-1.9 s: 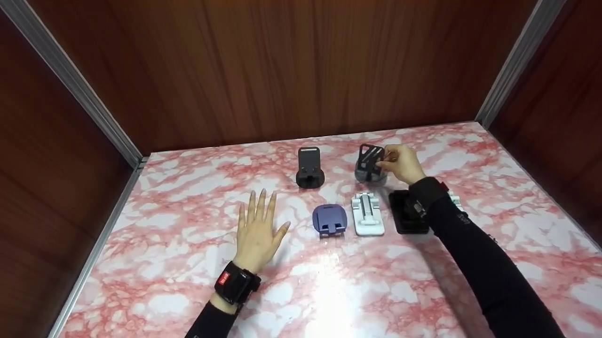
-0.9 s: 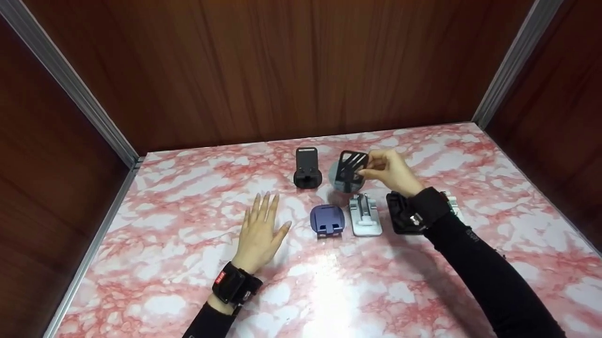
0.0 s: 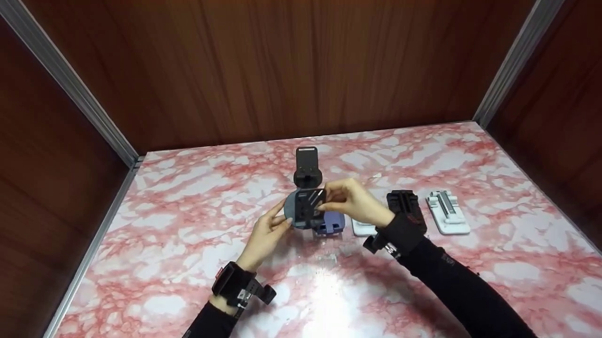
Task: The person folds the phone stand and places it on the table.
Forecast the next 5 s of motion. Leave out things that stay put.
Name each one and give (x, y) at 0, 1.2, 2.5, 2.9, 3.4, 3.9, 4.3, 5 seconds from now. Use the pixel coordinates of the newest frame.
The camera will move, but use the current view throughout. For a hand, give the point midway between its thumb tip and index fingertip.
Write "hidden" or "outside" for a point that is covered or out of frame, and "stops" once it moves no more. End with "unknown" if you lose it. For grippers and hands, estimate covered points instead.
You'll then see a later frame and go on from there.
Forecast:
right hand: (326, 205) (323, 205) (322, 208) (322, 198) (315, 196) (315, 203) stops

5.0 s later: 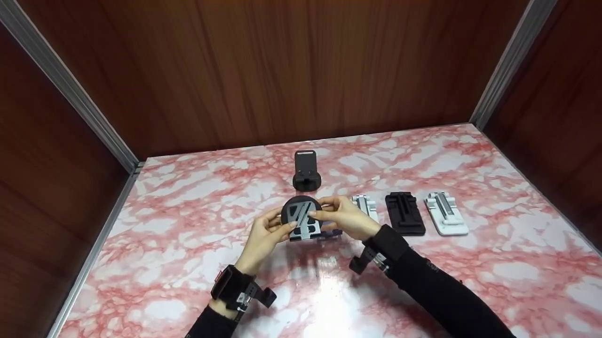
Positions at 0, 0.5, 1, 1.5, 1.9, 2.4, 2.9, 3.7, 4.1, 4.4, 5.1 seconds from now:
gray phone stand with diagonal cutouts: (302, 217) (302, 219) (301, 219) (300, 218) (292, 218) (287, 226) (283, 228) (290, 230) stops
left hand: (299, 212) (298, 213) (299, 213) (296, 212) (290, 212) (284, 219) (281, 220) (273, 211) (277, 208) (285, 204) (299, 170)
right hand: (314, 210) (313, 211) (312, 211) (312, 205) (327, 192) (332, 199) (333, 200) unknown

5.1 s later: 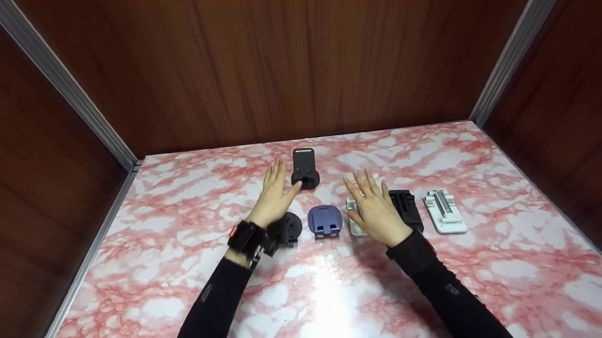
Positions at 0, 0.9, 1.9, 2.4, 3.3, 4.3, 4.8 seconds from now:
gray phone stand with horizontal slot: (305, 169) (305, 169) (320, 163) (325, 170) (337, 194) (337, 198) (334, 197)
left hand: (296, 168) (301, 157) (316, 156) (320, 163) (331, 185) (329, 191) (325, 193)

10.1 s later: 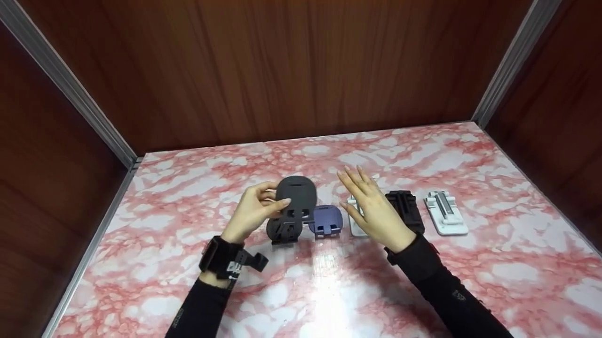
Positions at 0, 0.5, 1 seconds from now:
gray phone stand with horizontal slot: (296, 198) (258, 213) (242, 226)
left hand: (293, 192) (255, 207) (238, 220)

